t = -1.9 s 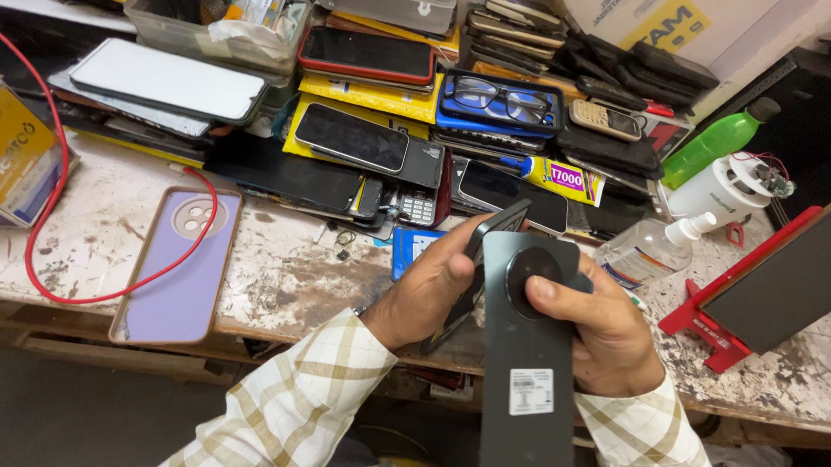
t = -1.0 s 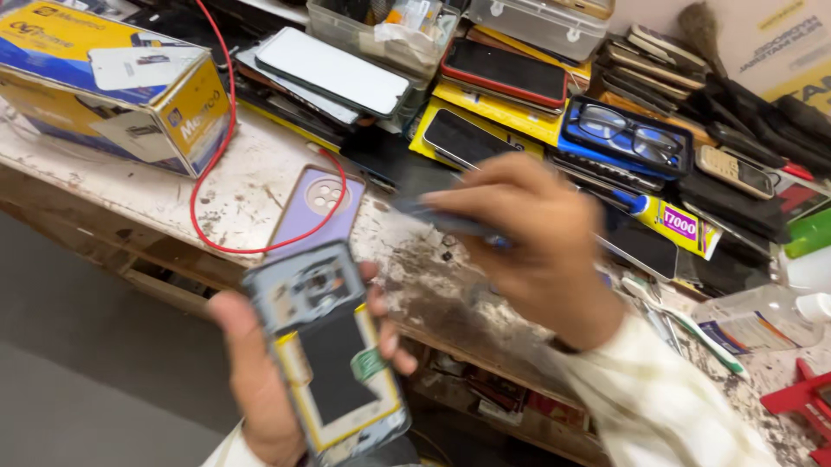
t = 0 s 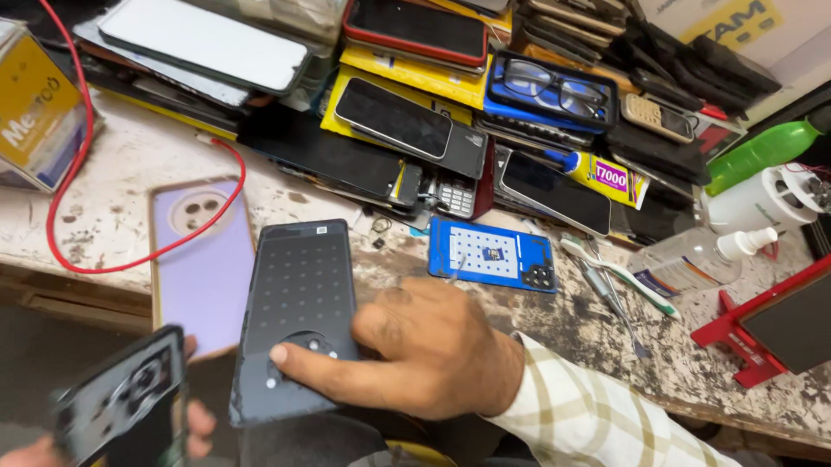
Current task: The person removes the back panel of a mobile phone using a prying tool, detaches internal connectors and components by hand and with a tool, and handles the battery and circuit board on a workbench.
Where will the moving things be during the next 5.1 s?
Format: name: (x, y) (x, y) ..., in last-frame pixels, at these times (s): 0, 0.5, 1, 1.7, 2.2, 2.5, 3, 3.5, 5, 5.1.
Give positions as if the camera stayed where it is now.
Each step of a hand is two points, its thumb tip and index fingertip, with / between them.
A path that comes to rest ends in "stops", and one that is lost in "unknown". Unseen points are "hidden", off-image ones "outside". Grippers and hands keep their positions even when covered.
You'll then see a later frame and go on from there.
opened smartphone with exposed battery: (127, 422) (252, 366) (395, 303) (439, 241) (446, 235) (506, 247) (520, 252) (518, 278) (529, 304) (529, 305)
dark gray phone back panel: (299, 320) (497, 373) (579, 327) (527, 308) (579, 320) stops
lavender phone case with brown rim: (203, 269) (266, 362) (529, 347) (527, 313) (569, 345) stops
gray precision screwdriver: (602, 288) (602, 288) (602, 288) (602, 288) (602, 288) (602, 288) (620, 297) (710, 324) (645, 303) (647, 306)
left hand: (94, 398)/(199, 361) (209, 445)/(265, 403) (429, 294)/(439, 327) (421, 150)/(485, 184) (374, 162)/(480, 163) (463, 161)/(557, 193) (483, 164)/(571, 200) (493, 191)/(571, 232) (527, 218)/(573, 267) (526, 218)/(574, 268)
right hand: (338, 370)/(285, 365) (507, 447)/(507, 413) (565, 366)/(553, 318) (462, 353)/(500, 293) (663, 322)/(677, 318) (661, 323)/(665, 306) (621, 310)/(615, 297) (663, 335)/(671, 306) (625, 304)/(642, 294) (624, 305)/(641, 296)

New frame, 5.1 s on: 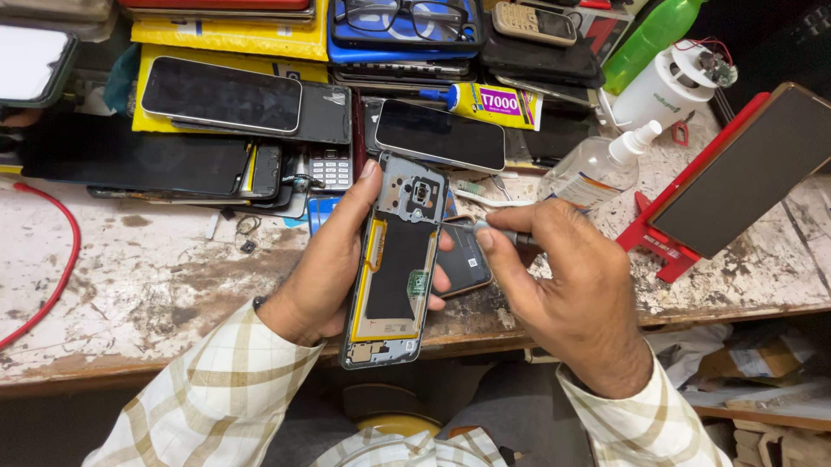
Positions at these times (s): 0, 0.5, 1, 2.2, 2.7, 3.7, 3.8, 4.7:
opened smartphone with exposed battery: (396, 262) (393, 274) (391, 275) (381, 276) (390, 293) (408, 312) stops
gray precision screwdriver: (500, 235) (493, 240) (487, 249) (485, 244) (497, 260) (494, 273) (506, 274) (485, 275)
left hand: (365, 165)/(440, 208) (363, 177)/(437, 210) (361, 179)/(438, 213) (345, 180)/(426, 212) (357, 198)/(438, 220) (387, 213)/(464, 250) (380, 213)/(462, 250) (384, 212)/(457, 255)
right hand: (486, 237)/(500, 224) (486, 240)/(498, 226) (483, 261)/(488, 226) (488, 256)/(481, 235) (505, 274)/(501, 251) (502, 289)/(494, 263) (518, 290)/(511, 264) (486, 291)/(488, 262)

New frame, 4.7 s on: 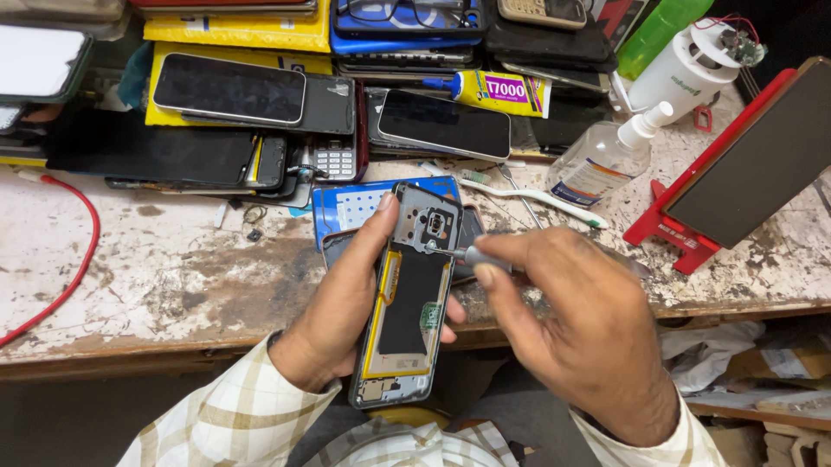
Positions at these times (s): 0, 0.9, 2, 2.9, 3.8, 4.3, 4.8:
gray precision screwdriver: (483, 258) (478, 247) (519, 262) (441, 263) (460, 247) (491, 251) (502, 257)
left hand: (384, 198)/(459, 242) (374, 189)/(453, 233) (379, 211)/(461, 246) (376, 207)/(457, 253) (373, 201)/(459, 242) (361, 196)/(454, 228) (370, 208)/(464, 246)
right hand: (486, 275)/(487, 245) (485, 256)/(487, 212) (522, 278)/(521, 251) (452, 301)/(458, 257) (476, 252)/(466, 211) (506, 275)/(504, 240) (509, 270)/(505, 246)

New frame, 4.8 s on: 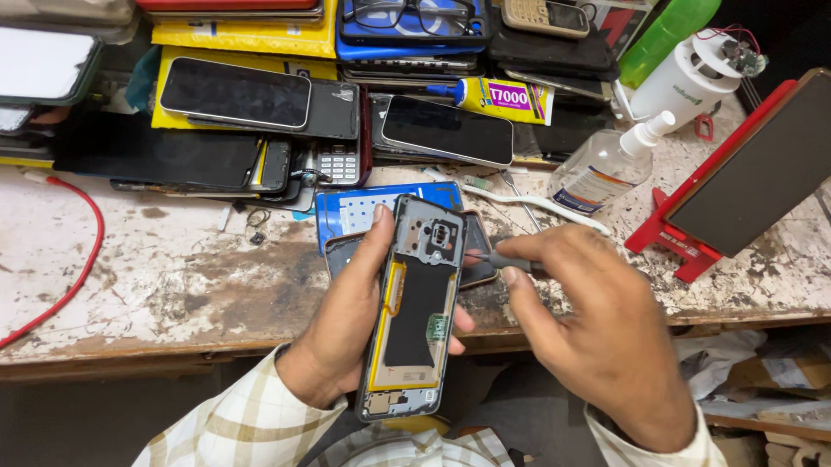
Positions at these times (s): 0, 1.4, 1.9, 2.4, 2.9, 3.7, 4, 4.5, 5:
gray precision screwdriver: (509, 262) (482, 231) (493, 223) (516, 221) (528, 233) (520, 236) (518, 236) (511, 229) (518, 226)
left hand: (378, 210)/(471, 250) (392, 219)/(470, 244) (392, 215)/(463, 209) (395, 213)/(465, 209) (380, 208)/(471, 246) (386, 214)/(471, 202) (382, 216)/(466, 202) stops
right hand: (516, 275)/(512, 251) (483, 253)/(480, 207) (488, 248)/(495, 188) (484, 242)/(510, 190) (535, 249)/(532, 229) (528, 251)/(534, 229) (521, 249)/(530, 224) (529, 237)/(524, 201) (531, 230)/(532, 184)

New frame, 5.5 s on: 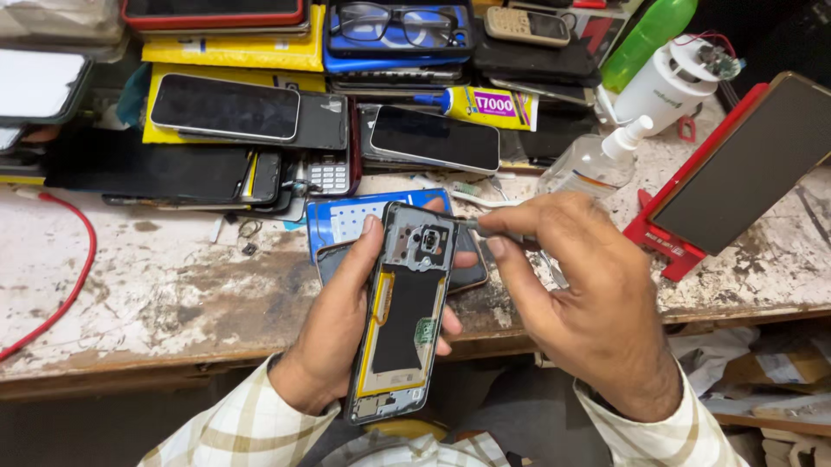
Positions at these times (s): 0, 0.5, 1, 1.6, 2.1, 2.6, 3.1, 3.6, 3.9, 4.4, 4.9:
opened smartphone with exposed battery: (403, 314) (395, 319) (399, 323) (402, 327) (392, 319) (389, 318) (396, 319) (395, 314) (397, 315) (395, 310) (386, 309)
gray precision screwdriver: (491, 230) (498, 242) (488, 238) (472, 267) (520, 270) (476, 275) (465, 267) (473, 263) (471, 256) stops
left hand: (364, 222)/(440, 206) (354, 222)/(458, 253) (360, 227)/(464, 263) (362, 231)/(456, 268) (340, 223)/(436, 225) (335, 227)/(437, 239) (343, 232)/(439, 251) (343, 228)/(439, 252) (344, 225)/(440, 238) (344, 222)/(437, 231) (332, 219)/(426, 225)
right hand: (498, 246)/(493, 219) (507, 256)/(508, 235) (496, 253)/(495, 231) (484, 280)/(478, 258) (527, 282)/(530, 263) (489, 295)/(489, 272) (473, 284)/(476, 259) (459, 286)/(473, 239) (475, 263)/(482, 210) (485, 252)/(482, 213) (489, 270)/(481, 249)

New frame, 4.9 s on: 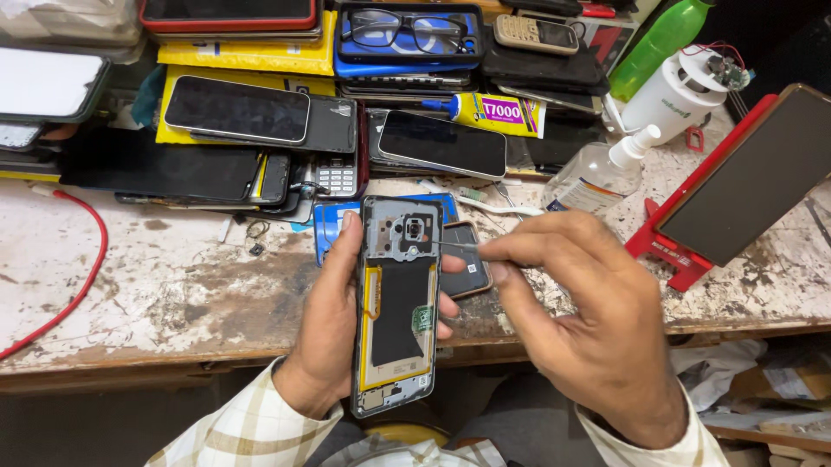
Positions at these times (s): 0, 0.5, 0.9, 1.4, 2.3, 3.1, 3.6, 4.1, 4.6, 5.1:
opened smartphone with exposed battery: (397, 306) (409, 315) (424, 302) (381, 212) (350, 168) (361, 173) (364, 176) (367, 180) (364, 189) (374, 217)
gray precision screwdriver: (484, 252) (482, 266) (488, 339) (477, 233) (462, 240) (468, 239) (472, 240) (465, 248) (457, 257) (474, 263)
left hand: (347, 217)/(439, 225) (365, 222)/(457, 247) (360, 210)/(463, 220) (278, 162)/(422, 148) (255, 133)/(388, 114) (286, 136)/(399, 127) (290, 138)/(400, 134) (296, 140)/(404, 139) (294, 147)/(400, 146) (303, 171)/(409, 186)
right hand: (501, 269)/(494, 248) (504, 290)/(496, 265) (503, 349)/(516, 338) (491, 248)/(494, 223) (465, 252)/(470, 235) (463, 241)/(460, 213) (474, 241)/(471, 210) (468, 252)/(471, 214) (465, 263)/(460, 241) (485, 286)/(480, 260)

